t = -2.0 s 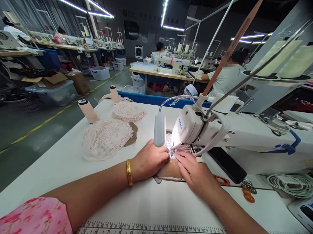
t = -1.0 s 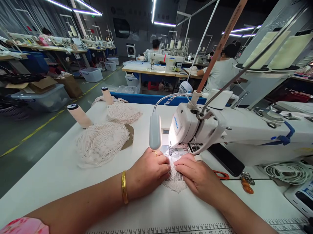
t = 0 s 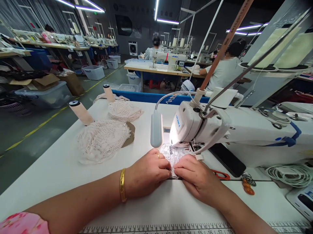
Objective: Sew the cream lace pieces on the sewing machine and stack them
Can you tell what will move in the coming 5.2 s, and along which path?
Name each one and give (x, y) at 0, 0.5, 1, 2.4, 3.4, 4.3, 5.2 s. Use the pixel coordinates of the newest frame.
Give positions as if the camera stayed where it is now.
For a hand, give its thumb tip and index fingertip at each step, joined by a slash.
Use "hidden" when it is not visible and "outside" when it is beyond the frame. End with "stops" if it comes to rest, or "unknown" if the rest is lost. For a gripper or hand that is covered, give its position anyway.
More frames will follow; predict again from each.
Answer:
cream lace piece: (173, 158) (173, 154) (171, 146) (155, 177) (161, 176) stops
left hand: (166, 173)/(171, 178) (163, 166)/(167, 171) (167, 155)/(168, 159) (158, 161)/(158, 161) (173, 165)/(166, 165) (171, 163)/(170, 169) (171, 163)/(165, 168)
right hand: (183, 172)/(173, 175) (183, 167)/(173, 168) (186, 161)/(174, 154) (168, 172)/(168, 176) (175, 165)/(173, 168) (174, 166)/(174, 168) (175, 161)/(177, 169)

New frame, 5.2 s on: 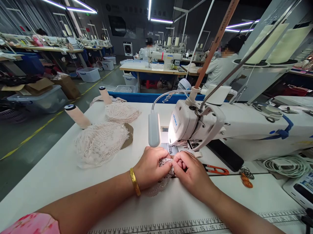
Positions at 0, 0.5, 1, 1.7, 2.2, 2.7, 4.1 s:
cream lace piece: (163, 176) (168, 173) (168, 170) (170, 163) (169, 161) (169, 158) (167, 153)
left hand: (170, 162)/(165, 167) (167, 159)/(168, 165) (167, 160)/(166, 167) (171, 163)/(167, 168) (170, 161)/(169, 162) (168, 160)/(167, 164) (165, 155)/(169, 157)
right hand: (175, 160)/(176, 167) (175, 157)/(178, 163) (177, 161)/(174, 168) (180, 161)/(173, 163) (182, 158)/(173, 158) (182, 158)/(173, 155) (177, 154)/(174, 157)

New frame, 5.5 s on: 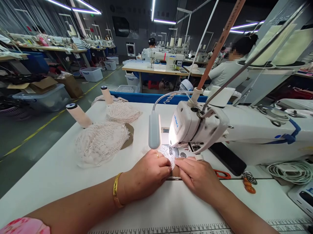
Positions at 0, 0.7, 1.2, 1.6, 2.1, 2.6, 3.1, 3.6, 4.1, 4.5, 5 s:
cream lace piece: (168, 155) (166, 152) (165, 148) (166, 145) (179, 168) (176, 161) (176, 158) (177, 155) (176, 153) (176, 150) (174, 148)
left hand: (170, 169)/(172, 174) (166, 167)/(169, 172) (168, 161)/(169, 164) (169, 158)/(169, 162) (163, 154)/(165, 158) (167, 164)/(172, 167) (166, 166)/(171, 168) (165, 164)/(170, 166) (165, 162)/(169, 166) (164, 157)/(166, 162) (166, 146)/(165, 150)
right hand: (185, 166)/(176, 168) (184, 166)/(173, 165) (183, 162)/(173, 160) (180, 161)/(172, 158) (183, 159)/(181, 159) (185, 165)/(176, 164) (182, 167)/(173, 168) (184, 164)/(174, 163) (182, 166)/(173, 167) (182, 163)/(173, 163) (181, 161)/(173, 153)

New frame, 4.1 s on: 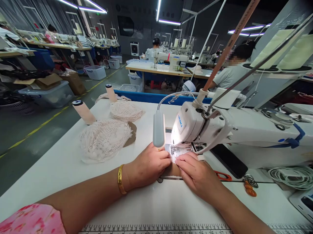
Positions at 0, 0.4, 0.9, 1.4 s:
left hand: (166, 161)/(171, 165) (166, 156)/(168, 161) (168, 145)/(167, 149) (172, 134)/(169, 135)
right hand: (184, 165)/(175, 166) (184, 162)/(174, 162) (183, 161)/(174, 153) (181, 162)/(173, 156)

